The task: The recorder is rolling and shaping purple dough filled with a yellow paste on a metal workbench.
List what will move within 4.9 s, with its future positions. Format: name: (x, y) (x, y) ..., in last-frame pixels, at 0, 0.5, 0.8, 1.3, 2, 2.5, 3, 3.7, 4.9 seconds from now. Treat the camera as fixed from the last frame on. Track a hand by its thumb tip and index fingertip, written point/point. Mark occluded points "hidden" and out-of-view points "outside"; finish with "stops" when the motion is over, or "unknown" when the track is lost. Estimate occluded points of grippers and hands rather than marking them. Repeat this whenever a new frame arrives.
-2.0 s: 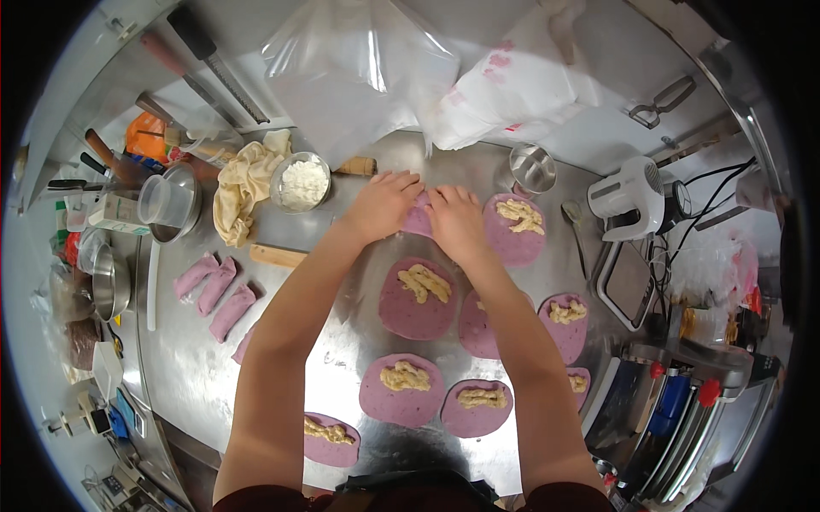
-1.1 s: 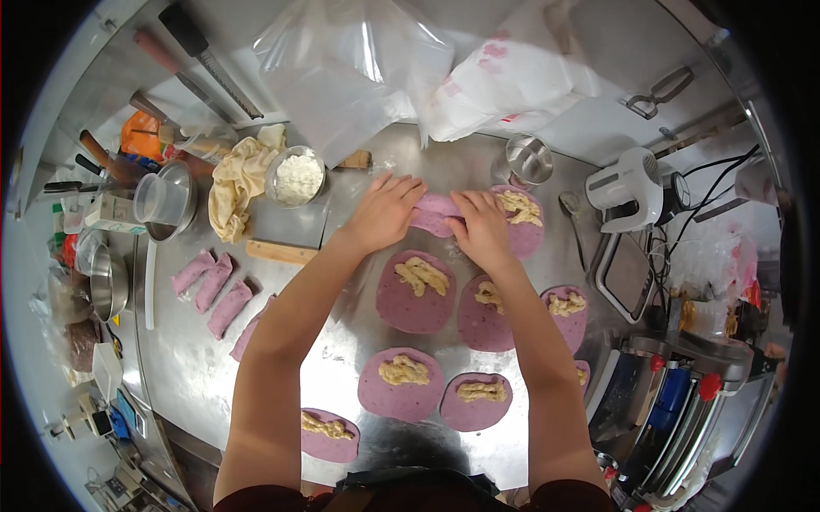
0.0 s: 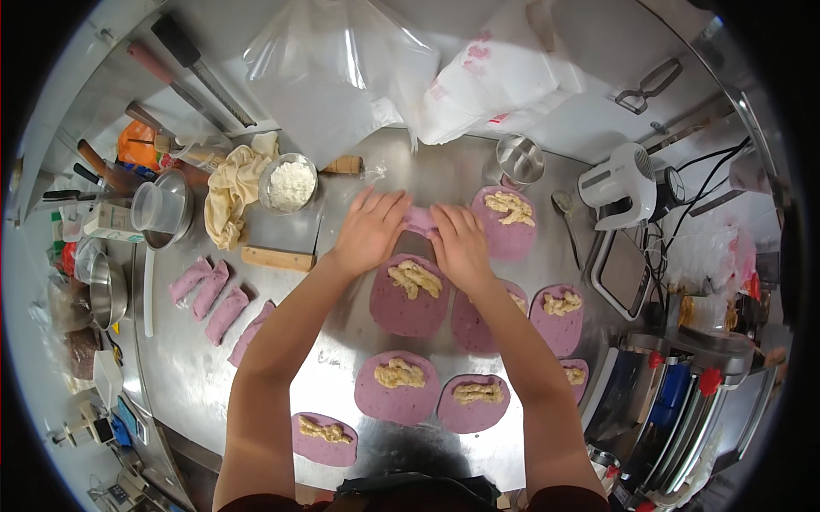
purple filled dough roll: (418, 220) (418, 224) (415, 229) (416, 234) (404, 229) (320, 374) (289, 378) stops
left hand: (403, 226)/(408, 197) (406, 234)/(413, 200) (400, 245)/(408, 214) (399, 243)/(410, 213) (385, 239)/(387, 217) (316, 383)/(315, 359) (278, 381)/(272, 363) (227, 380)/(208, 378) unknown
right hand: (432, 235)/(435, 209) (428, 236)/(433, 206) (427, 249)/(428, 222) (427, 248)/(433, 220) (411, 246)/(410, 218) (337, 375)/(329, 343) (327, 387)/(326, 340) (327, 346)/(348, 335) (289, 183)/(291, 178)

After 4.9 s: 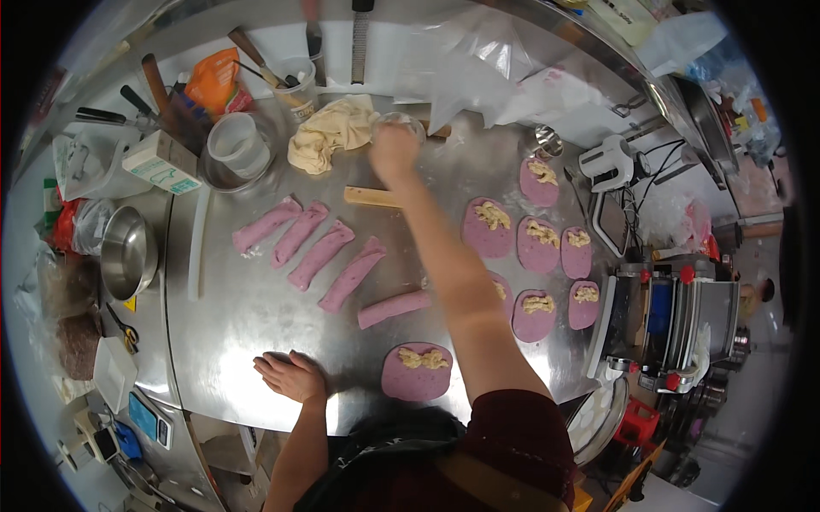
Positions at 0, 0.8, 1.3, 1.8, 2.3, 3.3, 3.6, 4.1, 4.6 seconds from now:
right hand: (379, 139)/(379, 136) (424, 132)/(426, 127) (448, 225)/(446, 224) (431, 243)/(430, 238) (337, 354)/(331, 350) (419, 292)/(414, 275) (418, 329)/(414, 307) (421, 319)/(415, 298) (393, 325)/(390, 304)

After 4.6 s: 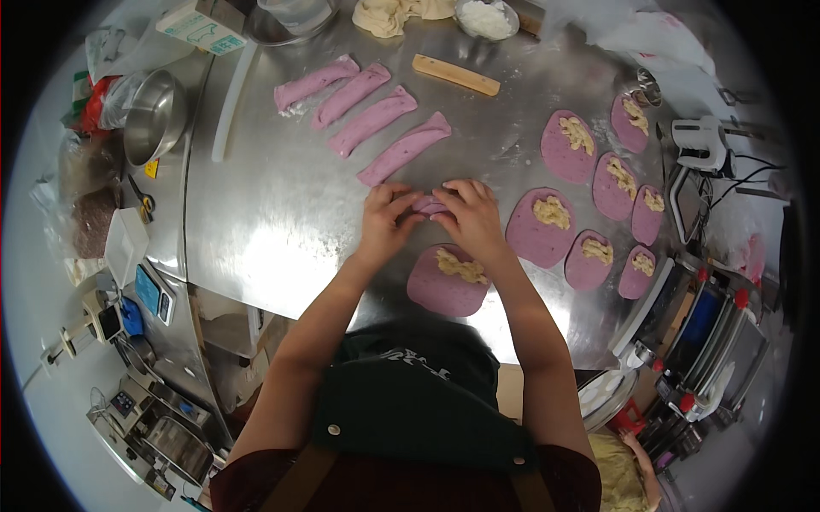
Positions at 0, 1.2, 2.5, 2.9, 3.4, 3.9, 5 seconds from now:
purple filled dough roll: (432, 204) (431, 204) (455, 204) (459, 205) (467, 206) (476, 206) (439, 204)
left hand: (418, 218)/(420, 194) (421, 213)/(422, 205) (443, 211)/(447, 200) (447, 211)/(452, 204) (454, 210)/(460, 204) (464, 211)/(468, 203) (424, 207)/(428, 197)
right hand: (437, 219)/(438, 194) (434, 209)/(433, 202) (461, 216)/(463, 205) (461, 216)/(462, 206) (468, 217)/(470, 206) (475, 220)/(480, 206) (442, 212)/(442, 204)

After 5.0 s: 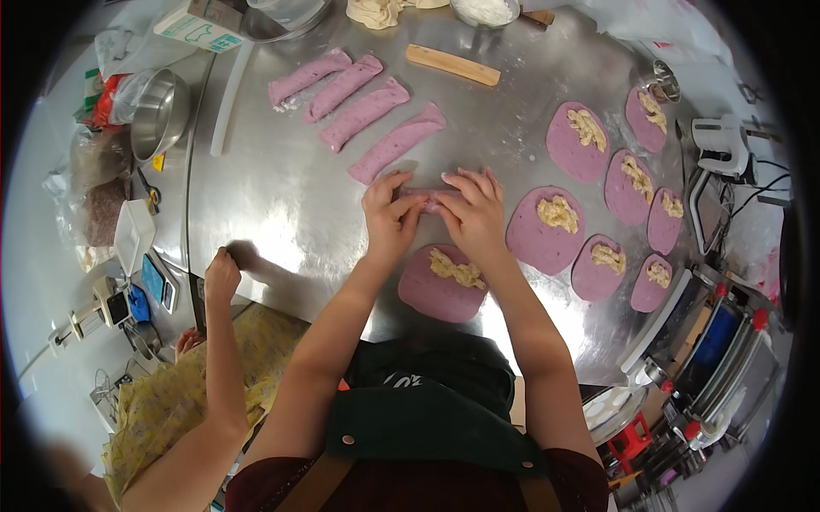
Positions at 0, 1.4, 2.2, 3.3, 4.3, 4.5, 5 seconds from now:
purple filled dough roll: (433, 201) (440, 196) (438, 199) (505, 310) (503, 341) (503, 343) (499, 348)
left hand: (421, 204)/(424, 193) (427, 212)/(405, 182) (428, 210)/(423, 198) (514, 258)/(526, 239) (509, 307)/(520, 296) (511, 312)/(518, 302) (513, 315)/(528, 308)
right hand: (438, 210)/(439, 201) (453, 210)/(453, 183) (446, 208)/(451, 190) (558, 320)/(525, 286) (532, 351)/(510, 293) (529, 351)/(512, 291) (525, 360)/(502, 308)

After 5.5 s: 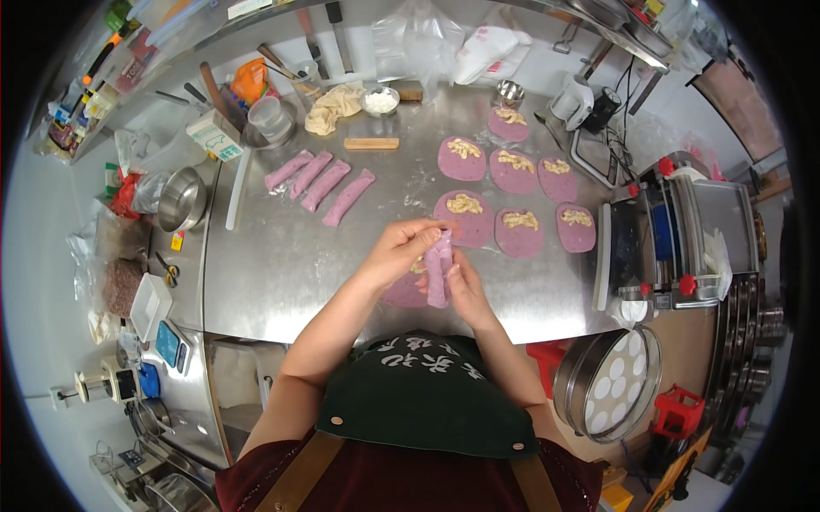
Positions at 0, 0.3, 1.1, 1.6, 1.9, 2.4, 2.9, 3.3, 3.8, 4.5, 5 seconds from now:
purple filled dough roll: (438, 269) (435, 267) (437, 278) (442, 271) (441, 269) (438, 269) (435, 270) (439, 272) (444, 243) (427, 259) (413, 275)
left hand: (436, 233)/(451, 233) (428, 224)/(447, 219) (457, 241)/(465, 244) (446, 240)/(455, 226) (430, 218)/(451, 205) (428, 213)/(455, 199) (430, 203)/(455, 195) (423, 215)/(449, 216) (402, 235)/(413, 229) (389, 258)/(391, 246) (400, 266)/(412, 246)
right hand: (452, 263)/(431, 250) (448, 265)/(430, 250) (447, 273)/(430, 255) (454, 268)/(434, 251) (456, 265)/(433, 250) (453, 266)/(432, 256) (451, 267)/(428, 257) (453, 250)/(423, 258) (499, 197)/(452, 221) (416, 259)/(423, 240) (405, 292)/(407, 258)

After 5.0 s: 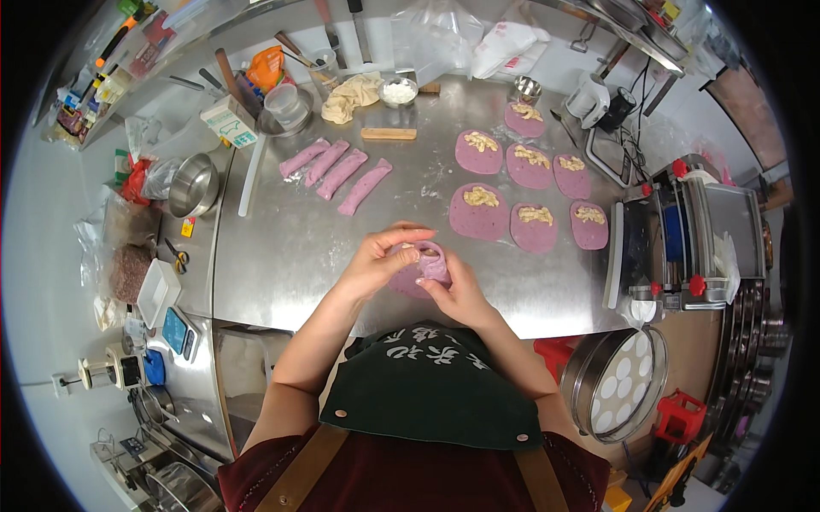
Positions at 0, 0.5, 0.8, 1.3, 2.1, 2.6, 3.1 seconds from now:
purple filled dough roll: (432, 265) (410, 260) (363, 257) (353, 274) stops
left hand: (420, 256)/(431, 236) (398, 261)/(405, 237) (348, 255)/(354, 241) (339, 253)/(347, 249) (348, 252)/(350, 248) stops
right hand: (422, 283)/(426, 248) (403, 280)/(402, 246) (356, 272)/(360, 243) (346, 259)/(349, 253) (357, 250)/(355, 243) stops

